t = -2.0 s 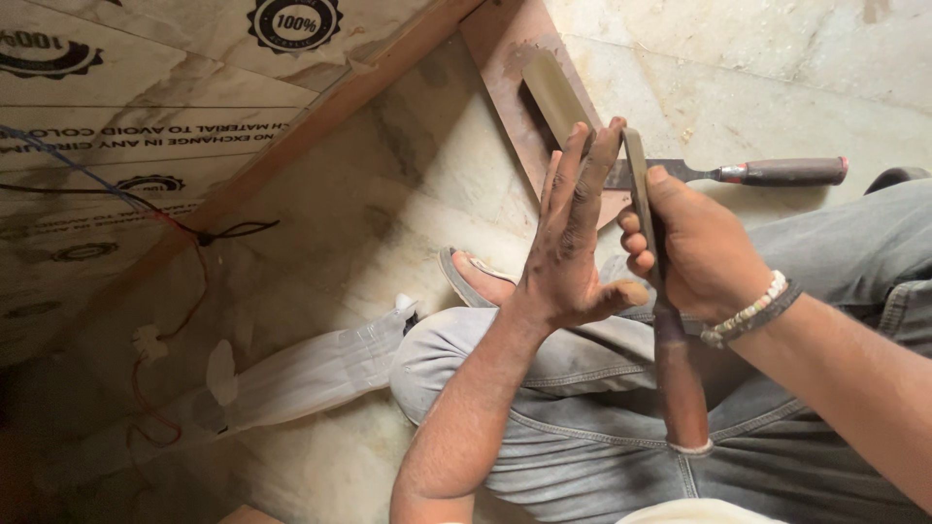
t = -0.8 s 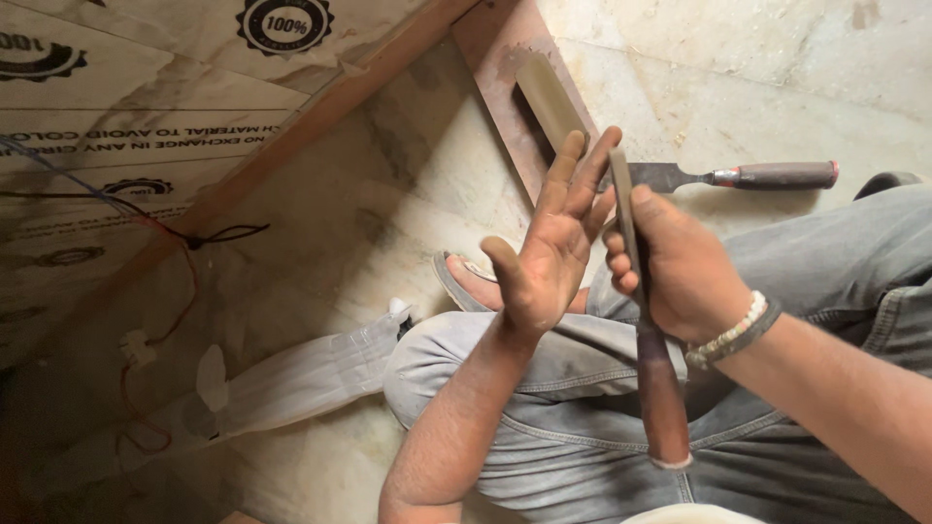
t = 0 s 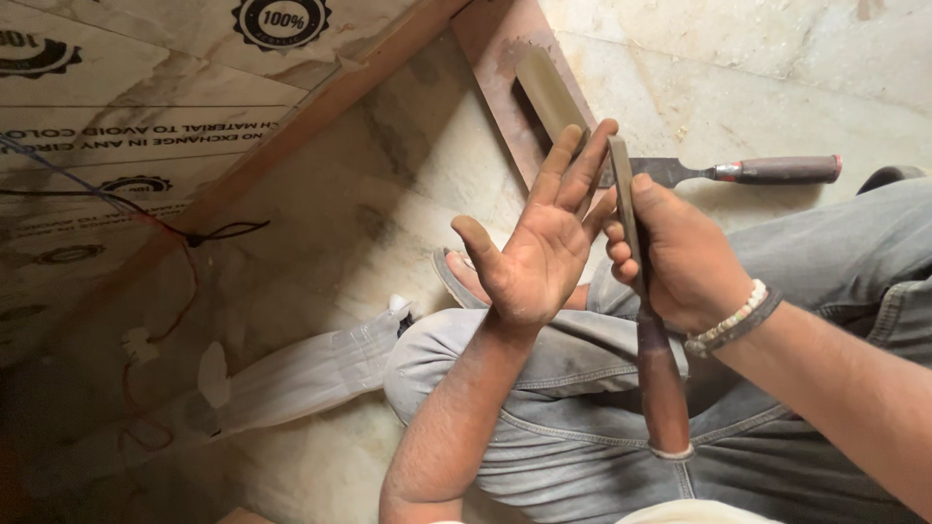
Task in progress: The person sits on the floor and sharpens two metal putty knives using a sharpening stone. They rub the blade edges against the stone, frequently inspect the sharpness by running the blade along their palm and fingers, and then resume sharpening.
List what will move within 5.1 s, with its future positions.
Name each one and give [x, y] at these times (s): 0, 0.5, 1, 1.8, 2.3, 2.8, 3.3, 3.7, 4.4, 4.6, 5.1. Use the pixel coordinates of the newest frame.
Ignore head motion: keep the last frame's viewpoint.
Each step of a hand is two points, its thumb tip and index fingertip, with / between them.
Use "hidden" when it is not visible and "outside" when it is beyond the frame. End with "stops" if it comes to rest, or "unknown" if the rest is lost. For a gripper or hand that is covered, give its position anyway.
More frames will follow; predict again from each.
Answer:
chisel-like putty knife with reddish-brown wooden handle: [645, 300] [634, 329] [632, 322] [647, 301] [650, 310] [642, 311] [642, 310] [637, 315] [662, 285] [648, 292] [636, 290]
left hand: [448, 222]/[576, 135] [452, 227]/[574, 131] [485, 244]/[573, 122] [654, 313]/[584, 157] [672, 319]/[590, 152] [628, 292]/[572, 140] [485, 239]/[568, 130] [442, 210]/[578, 132] [459, 203]/[573, 138] [563, 187]/[547, 139] [592, 205]/[591, 159]
right hand: [645, 178]/[610, 207] [621, 210]/[593, 231] [629, 202]/[603, 230] [649, 182]/[623, 216] [641, 186]/[616, 226] [642, 192]/[618, 217] [646, 189]/[618, 212] [639, 195]/[611, 217] [677, 162]/[646, 190] [657, 185]/[626, 211] [637, 204]/[608, 219]

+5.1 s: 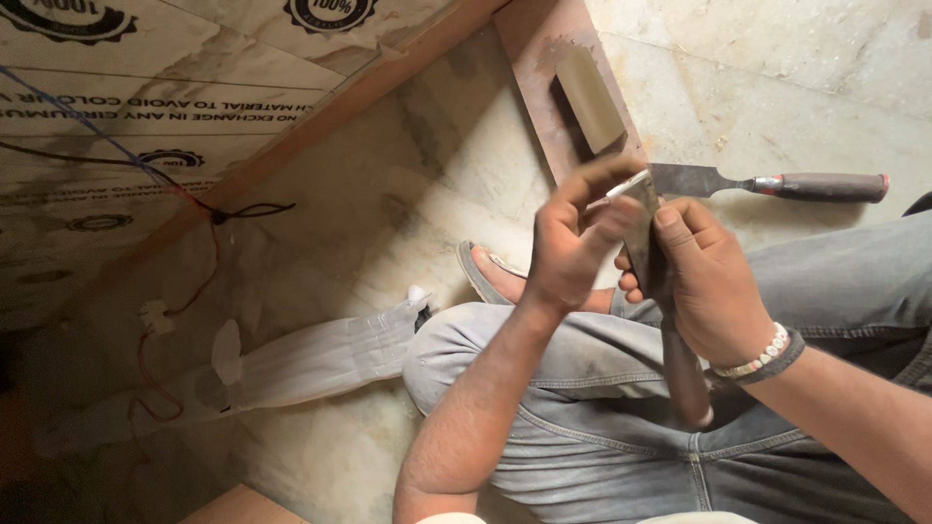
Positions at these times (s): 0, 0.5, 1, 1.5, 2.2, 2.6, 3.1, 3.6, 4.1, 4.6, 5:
chisel-like putty knife with reddish-brown wooden handle: [664, 297] [658, 285] [672, 291] [666, 329] [676, 328] [670, 331] [676, 320] [666, 344] [674, 331] [675, 335] [681, 322]
left hand: [630, 208]/[629, 164] [620, 197]/[631, 191] [536, 156]/[563, 165] [602, 185]/[582, 152] [603, 188]/[580, 144] [602, 187]/[571, 141] [615, 192]/[578, 137] [644, 280]/[565, 139] [683, 278]/[607, 146] [683, 296]/[621, 150] [678, 295]/[626, 152]
right hand: [672, 211]/[641, 224] [623, 250]/[615, 236] [636, 251]/[626, 241] [659, 229]/[637, 236] [675, 202]/[652, 227] [665, 211]/[646, 236] [673, 195]/[653, 224] [648, 228]/[627, 245] [657, 211]/[636, 225] [655, 214]/[634, 233] [664, 204]/[644, 228]

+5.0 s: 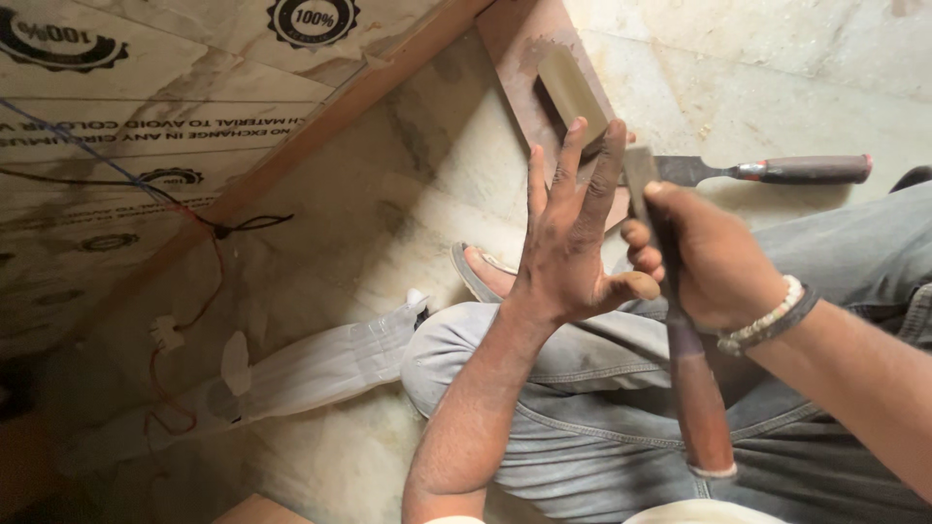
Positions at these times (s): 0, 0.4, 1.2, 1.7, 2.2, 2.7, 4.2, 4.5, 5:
chisel-like putty knife with reddish-brown wooden handle: [676, 309] [670, 316] [669, 313] [661, 301] [658, 316] [651, 325] [659, 302] [662, 295] [665, 291]
left hand: [664, 282]/[604, 140] [666, 262]/[606, 139] [651, 267]/[607, 141] [589, 273]/[580, 130] [593, 263]/[577, 120] [509, 250]/[568, 115] [453, 198]/[591, 127] [444, 191]/[593, 121] [441, 189]/[596, 131]
right hand: [652, 190]/[634, 216] [648, 195]/[628, 213] [653, 191]/[626, 211] [648, 187]/[627, 207] [634, 202]/[617, 218] [626, 213]/[607, 235] [644, 194]/[621, 213] [652, 185]/[630, 203] [658, 186]/[634, 205]

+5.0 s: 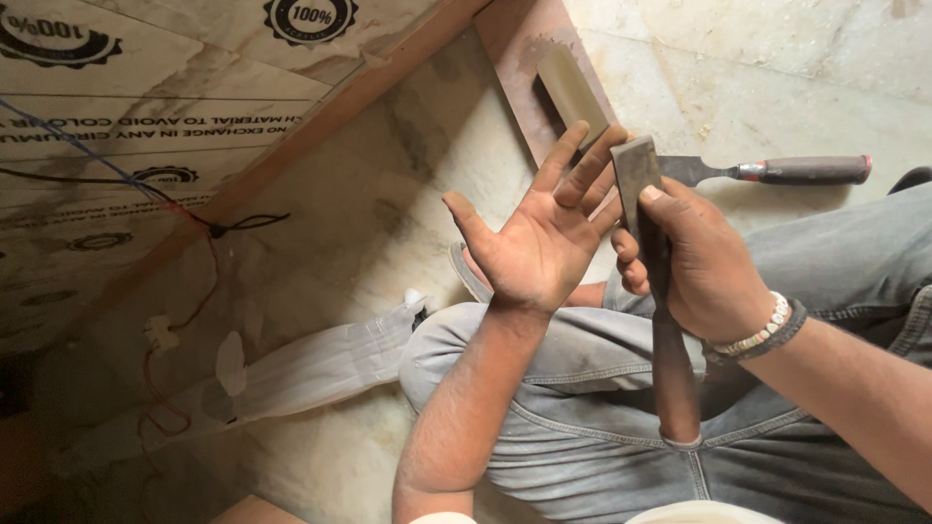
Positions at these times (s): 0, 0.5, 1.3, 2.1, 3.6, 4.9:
chisel-like putty knife with reddish-brown wooden handle: [660, 294] [663, 292] [656, 263] [656, 275] [613, 394] [638, 393]
left hand: [436, 194]/[590, 135] [438, 197]/[586, 136] [591, 203]/[596, 169] [564, 177]/[592, 191] [360, 330]/[395, 136] [444, 375]/[411, 158]
right hand: [652, 190]/[628, 209] [653, 189]/[633, 207] [632, 208]/[608, 212] [626, 225]/[601, 216] [583, 300]/[566, 347] [583, 286]/[581, 340]

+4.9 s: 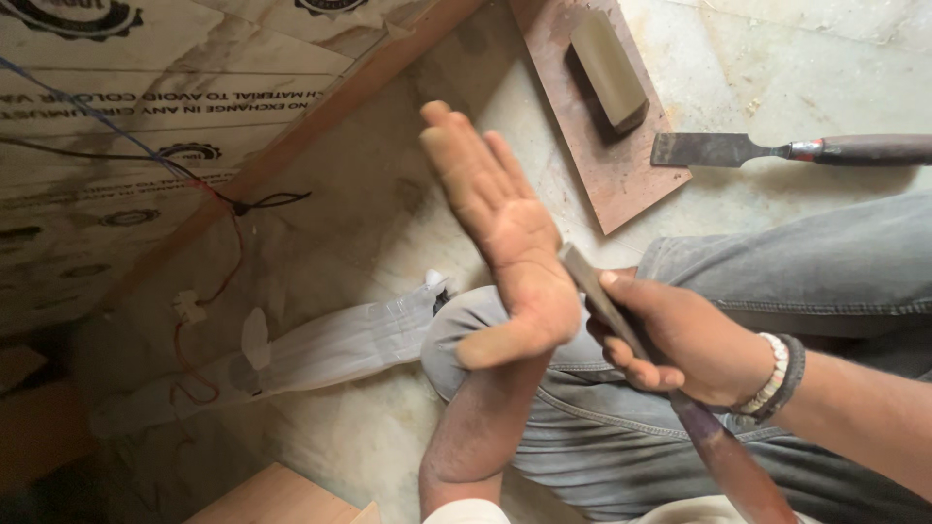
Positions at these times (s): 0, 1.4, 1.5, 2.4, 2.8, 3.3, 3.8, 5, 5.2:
chisel-like putty knife with reddish-brown wooden handle: [671, 390] [669, 388] [671, 391] [673, 380] [673, 383] [671, 379] [672, 391] [672, 350] [666, 363]
left hand: [470, 379]/[434, 139] [448, 354]/[427, 137] [432, 344]/[412, 134] [453, 349]/[438, 130] [469, 357]/[445, 132] [465, 357]/[443, 132] [445, 322]/[438, 126] [393, 229]/[480, 91] [399, 203]/[501, 80]
right hand: [615, 274]/[612, 332] [612, 275]/[601, 323] [604, 283]/[601, 341] [616, 266]/[621, 325] [615, 269]/[611, 329] [617, 263]/[606, 318] [614, 281]/[606, 326] [642, 223]/[627, 270] [635, 256]/[602, 288]

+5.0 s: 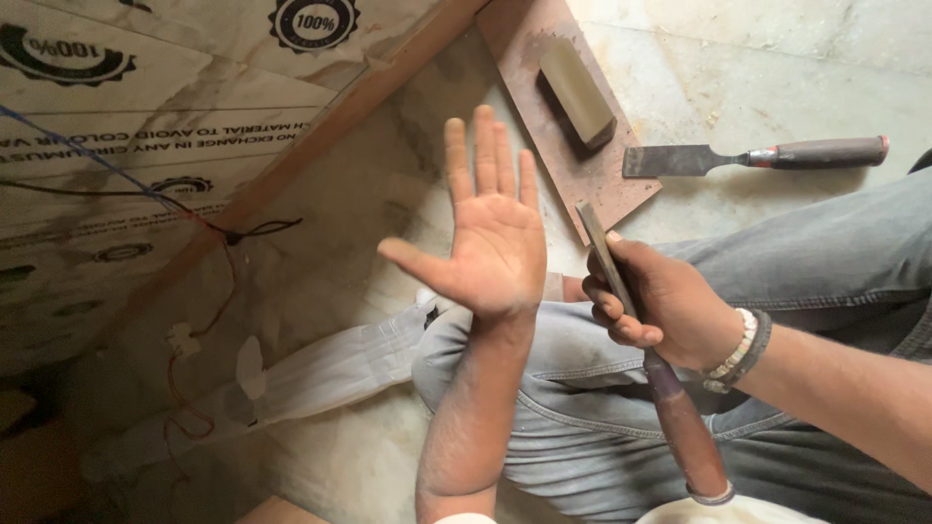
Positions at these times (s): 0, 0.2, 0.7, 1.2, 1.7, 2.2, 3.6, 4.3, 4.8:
chisel-like putty knife with reddish-brown wooden handle: [650, 354] [645, 366] [651, 290] [644, 290] [646, 289] [645, 269] [639, 343] stops
left hand: [377, 247]/[456, 116] [383, 222]/[476, 106] [624, 238]/[626, 188] [619, 230]/[621, 200] [594, 209]/[595, 204] [457, 161]/[511, 195] [454, 239]/[588, 117] [463, 239]/[583, 116] [463, 245]/[583, 116]
right hand: [615, 234]/[603, 278] [610, 265]/[581, 297] [665, 225]/[619, 248] [649, 227]/[607, 247] [649, 232]/[609, 244] [654, 220]/[617, 216] [589, 290]/[588, 339] [590, 282]/[598, 337] [590, 283]/[596, 336]

